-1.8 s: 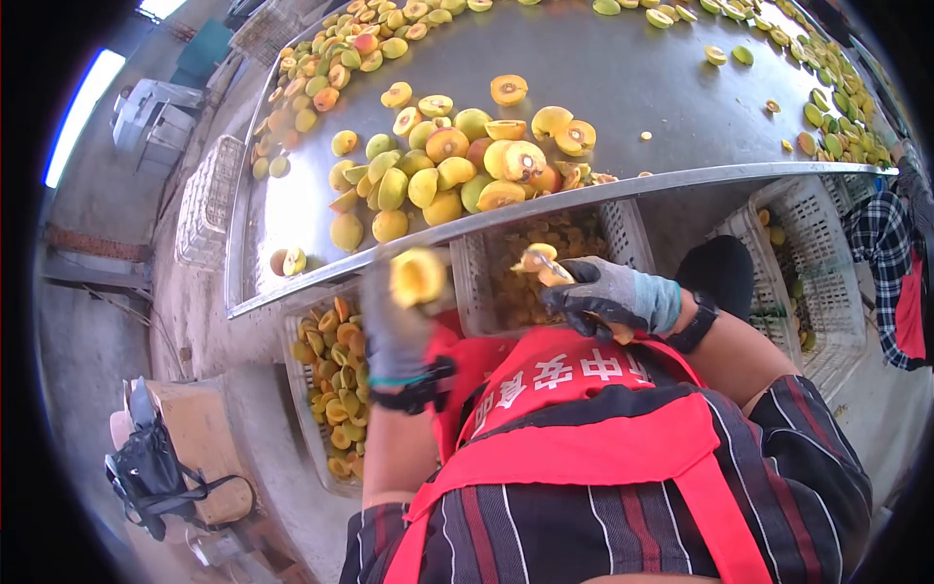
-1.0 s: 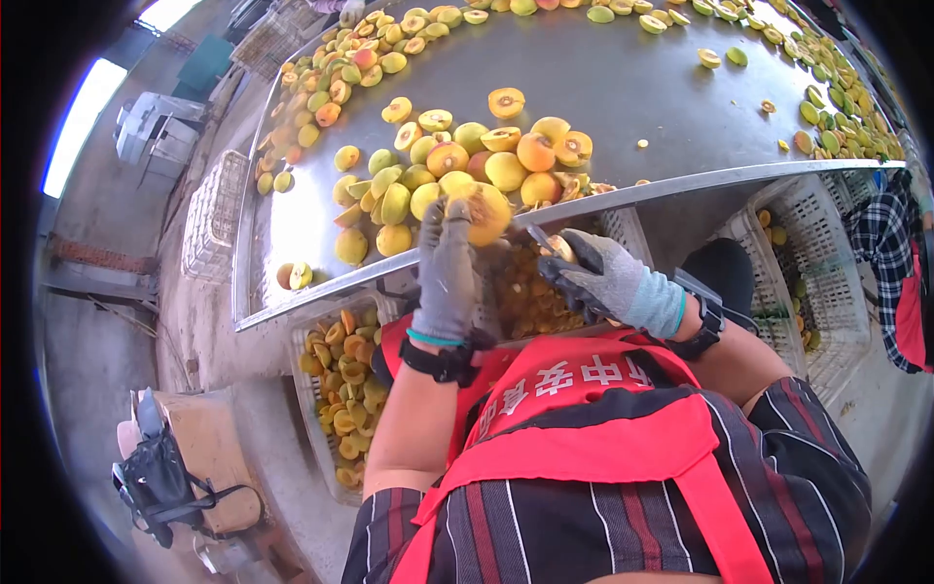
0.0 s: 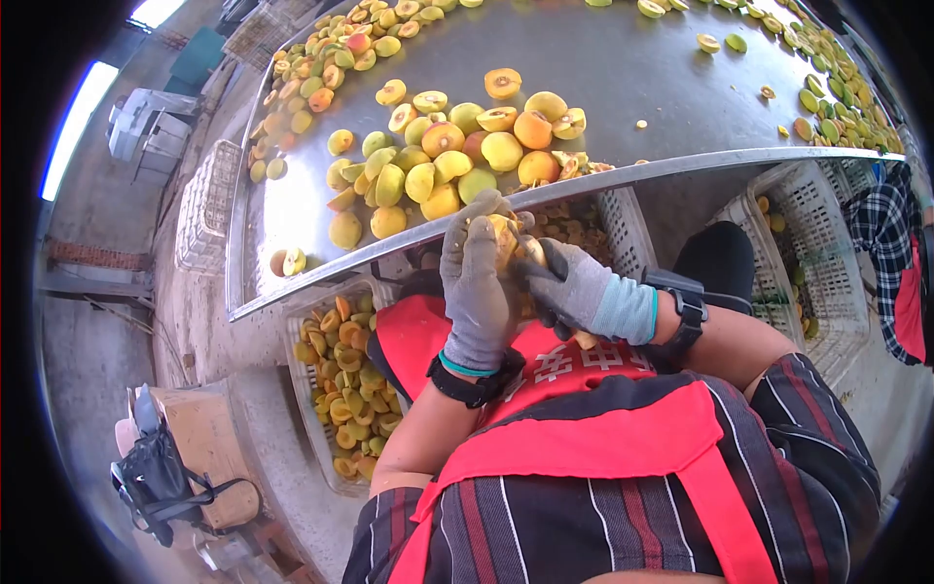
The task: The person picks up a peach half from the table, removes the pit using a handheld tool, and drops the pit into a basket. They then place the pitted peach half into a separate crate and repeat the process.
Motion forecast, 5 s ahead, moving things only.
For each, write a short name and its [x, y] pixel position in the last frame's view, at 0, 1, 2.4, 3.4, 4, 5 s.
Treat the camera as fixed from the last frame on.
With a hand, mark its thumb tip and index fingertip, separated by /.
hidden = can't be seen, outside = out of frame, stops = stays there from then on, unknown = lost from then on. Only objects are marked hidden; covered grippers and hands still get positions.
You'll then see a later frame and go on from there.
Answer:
wooden-handled pitting tool: [537, 257] [617, 261] [506, 257] [520, 290] [529, 289] [579, 252]
orange-yellow peach half: [502, 241] [383, 300] hidden hidden hidden hidden
yellow peach half: [420, 182] [420, 182] [446, 258] [505, 264] [487, 252] hidden
yellow-green peach half: [390, 184] [390, 184] [390, 184] [390, 184] [390, 184] [462, 194]
left hand: [483, 223]/[494, 197] [364, 288]/[378, 273] [410, 241]/[449, 208] [491, 235]/[509, 230] [447, 221]/[483, 210] [443, 221]/[441, 185]
right hand: [508, 277]/[511, 268] [606, 251]/[607, 286] [493, 283]/[508, 277] [513, 321]/[526, 316] [523, 305]/[535, 324] [553, 213]/[540, 240]

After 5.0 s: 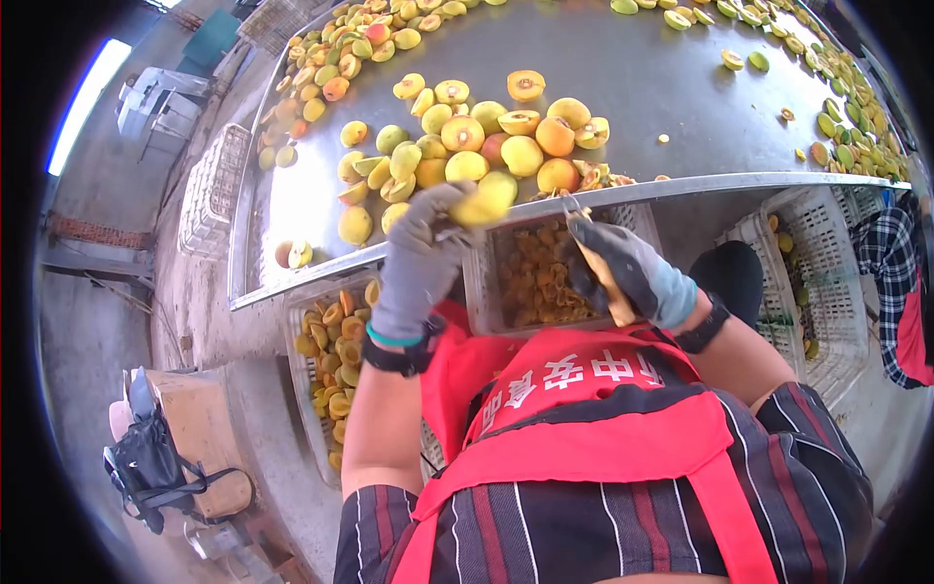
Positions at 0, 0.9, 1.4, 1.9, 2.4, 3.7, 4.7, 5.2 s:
wooden-handled pitting tool: [600, 269] [530, 280] [536, 303] [549, 281] [578, 281] [546, 270] [543, 299] [563, 298]
yellow-green peach half: [483, 200] [492, 272] [515, 272] [518, 245] [428, 287] hidden hidden hidden
yellow peach half: [457, 204] [457, 204] [457, 204] [457, 204] [457, 204] [485, 253] [515, 268] [527, 257]
left hand: [462, 226]/[462, 189] [458, 252]/[486, 223] [503, 245]/[519, 236] [481, 212]/[511, 193] [410, 268]/[420, 248] [443, 238]/[500, 223] [515, 253]/[532, 247] [490, 228]/[535, 217]
right hand: [577, 228]/[561, 253] [516, 305]/[521, 270] [518, 334]/[521, 324] [547, 295]/[553, 306] [573, 301]/[587, 306] [538, 293]/[557, 278] [530, 332]/[540, 336] [556, 278]/[561, 319]

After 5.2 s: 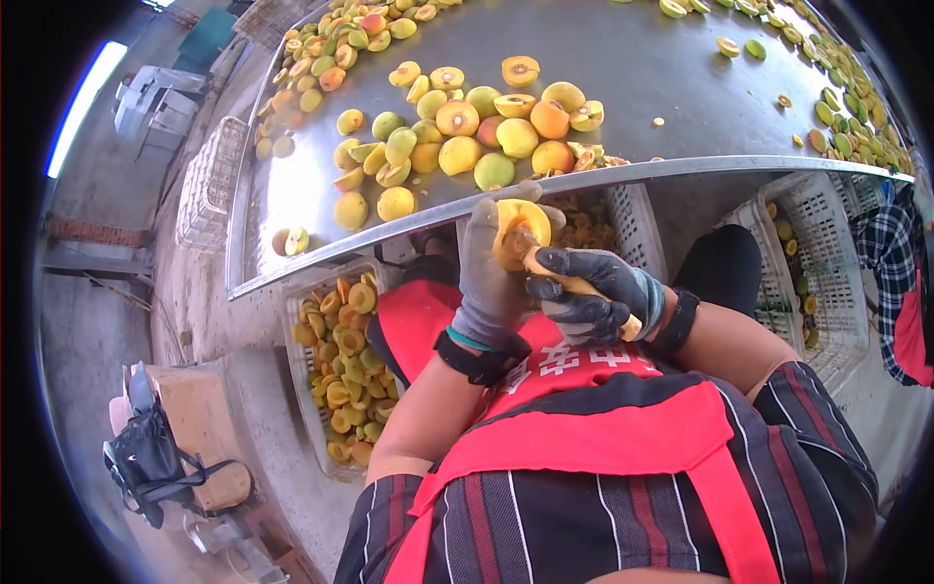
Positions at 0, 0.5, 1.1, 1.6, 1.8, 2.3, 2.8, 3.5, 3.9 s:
wooden-handled pitting tool: [556, 272] [627, 283] [595, 290] [543, 268] [545, 279] [519, 257] [534, 285] [537, 279] [536, 295]
yellow peach half: [395, 204] [395, 204] [377, 180] [453, 259] [456, 255] [486, 250] [508, 270] [510, 239] [509, 239]
left hand: [482, 203]/[528, 193] [348, 322]/[343, 316] [402, 189]/[381, 179] [419, 243]/[445, 220] [417, 234]/[455, 214] [447, 220]/[486, 211] [467, 220]/[514, 232] [527, 229]/[526, 223] [478, 205]/[516, 198]
right hand: [548, 252]/[554, 293] [605, 263]/[618, 299] [567, 268]/[578, 287] [544, 278]/[538, 273] [528, 284]/[531, 288] [514, 278]/[524, 261] [532, 303]/[542, 274] [523, 304]/[524, 293] [512, 275]/[523, 310]

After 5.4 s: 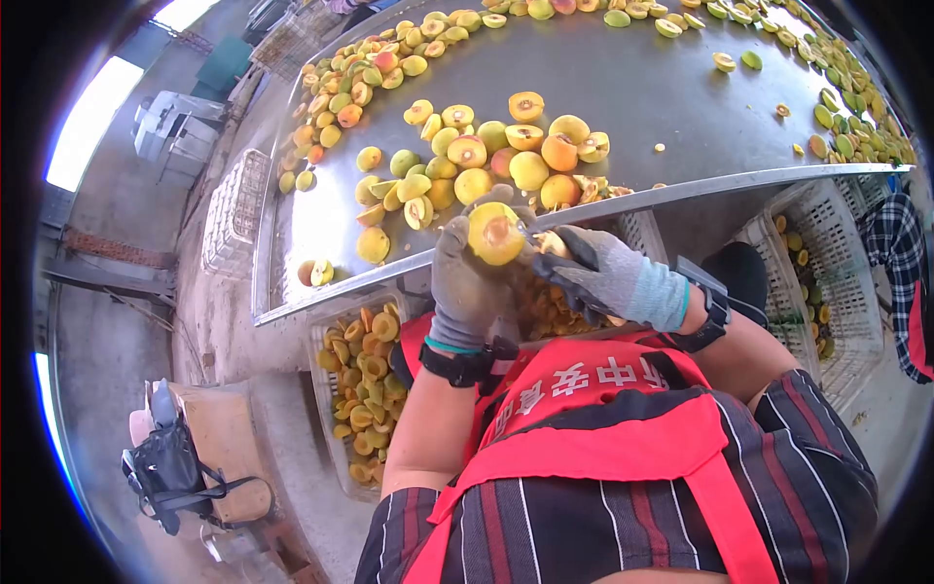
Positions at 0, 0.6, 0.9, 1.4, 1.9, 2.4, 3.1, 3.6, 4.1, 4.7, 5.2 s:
wooden-handled pitting tool: [555, 247] [536, 273] [532, 280] [535, 302] [568, 335] [551, 315] [566, 300] [562, 253] [540, 271] [536, 289] [536, 301]
green peach half: [496, 234] [497, 252] [499, 259] [520, 280] [526, 277] [488, 268] hidden hidden hidden hidden hidden
yellow-green peach half: [419, 212] [419, 212] [419, 212] [419, 212] [419, 212] [419, 212] [415, 203] [516, 257] [500, 269] [505, 263] [528, 270]
left hand: [461, 218]/[502, 194] [475, 249]/[483, 214] [478, 262]/[477, 224] [508, 256]/[528, 255] [512, 242]/[538, 245] [445, 240]/[482, 230] [434, 216]/[410, 202] [528, 285]/[513, 228] [462, 254]/[505, 229] [500, 253]/[510, 231] [519, 253]/[543, 247]
right hand: [542, 267]/[544, 265] [514, 284]/[526, 297] [511, 308]/[524, 314] [530, 335]/[545, 325] [530, 327]/[540, 348] [528, 307]/[536, 338] [560, 319]/[577, 314] [537, 258]/[532, 239] [533, 297]/[533, 252] [519, 323]/[524, 308] [529, 337]/[544, 341]

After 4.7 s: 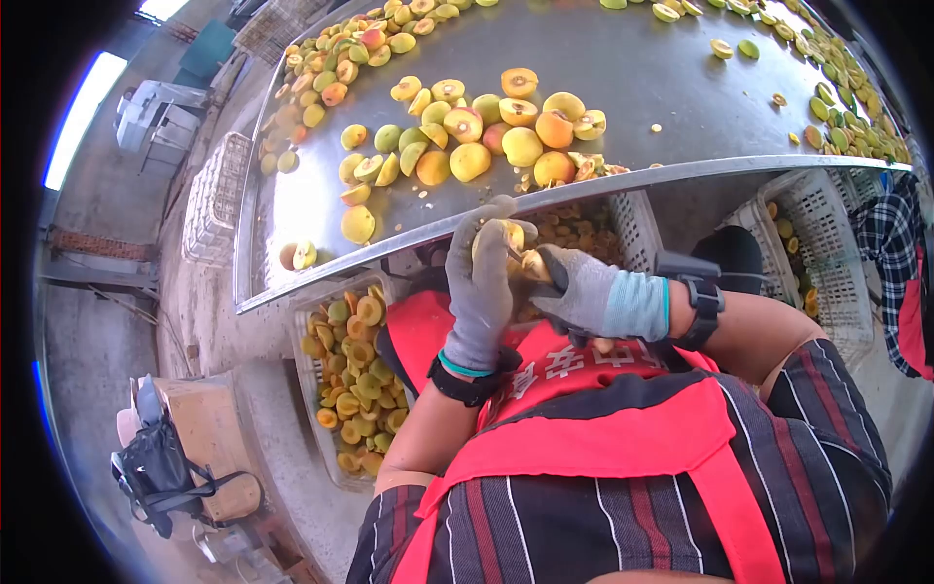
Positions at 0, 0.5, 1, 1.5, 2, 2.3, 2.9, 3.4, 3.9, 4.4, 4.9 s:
wooden-handled pitting tool: [536, 267] [537, 280] [536, 272] [585, 263] [589, 270] [546, 238] [521, 247] [535, 273] [532, 272] [538, 281] [532, 282]
yellow-green peach half: [502, 239] [526, 247] [515, 231] hidden hidden hidden hidden hidden hidden hidden hidden
yellow peach half: [358, 223] [358, 223] [358, 223] [358, 223] [368, 206] [433, 231] [475, 248] [492, 241] [494, 239] [516, 243] [512, 239]
left hand: [498, 228]/[508, 205] [519, 228]/[542, 223] [475, 211]/[520, 194] [340, 310]/[335, 302] [386, 214]/[358, 199] [388, 219]/[444, 192] [462, 236]/[473, 200] [499, 230]/[509, 207] [505, 223]/[499, 201] [509, 225]/[529, 209] [474, 222]/[521, 189]
right hand: [518, 303]/[523, 287] [530, 318]/[545, 322] [525, 279]/[544, 300] [581, 292]/[580, 293] [574, 285]/[586, 291] [536, 261]/[540, 249] [511, 272]/[517, 243] [517, 303]/[522, 292] [511, 301]/[512, 282] [526, 315]/[535, 310] [522, 300]/[534, 314]

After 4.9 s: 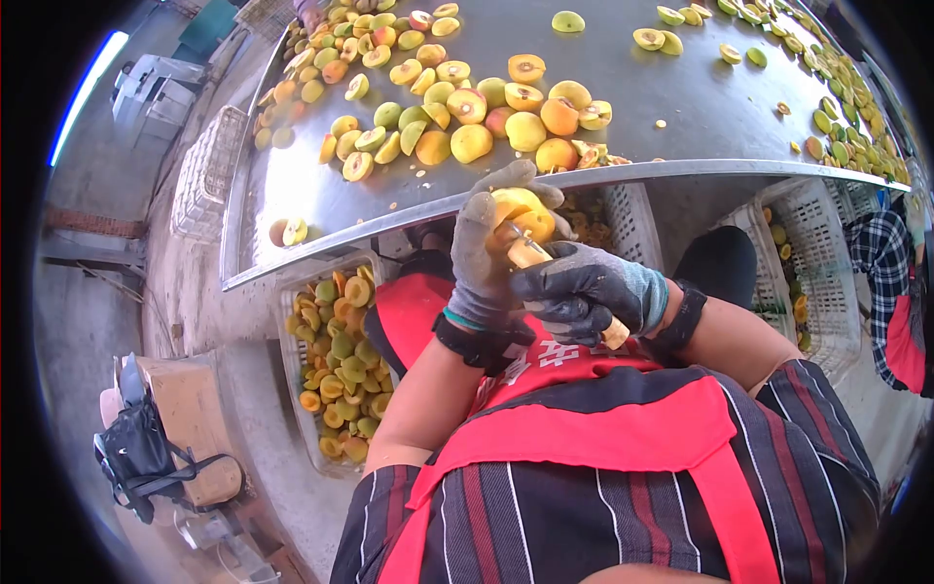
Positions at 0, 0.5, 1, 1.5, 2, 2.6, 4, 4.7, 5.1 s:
wooden-handled pitting tool: [537, 263] [531, 275] [575, 263] [623, 228] [559, 199] [550, 245] [610, 257] [631, 246] [566, 204]
yellow peach half: [520, 218] [453, 215] hidden hidden hidden hidden hidden hidden hidden
yellow peach half: [470, 143] [470, 143] [470, 143] [485, 119] [514, 187] [531, 218] [322, 328] hidden hidden
yellow peach half: [525, 131] [525, 131] [525, 131] [525, 131] [525, 131] [525, 131] [525, 131] [509, 147] [505, 190]
left hand: [480, 198]/[529, 169] [403, 204]/[454, 168] [370, 242]/[350, 219] [496, 124]/[488, 106] [468, 161]/[511, 139] [523, 194]/[531, 172] [309, 307]/[306, 290] [510, 164]/[500, 135] [471, 168]/[518, 152]
right hand: [526, 281]/[537, 296] [529, 281]/[539, 312] [571, 285]/[584, 283] [609, 246]/[608, 244] [542, 222]/[546, 209] [537, 280]/[530, 273] [597, 284]/[603, 281] [615, 265]/[613, 258] [559, 228]/[555, 204]

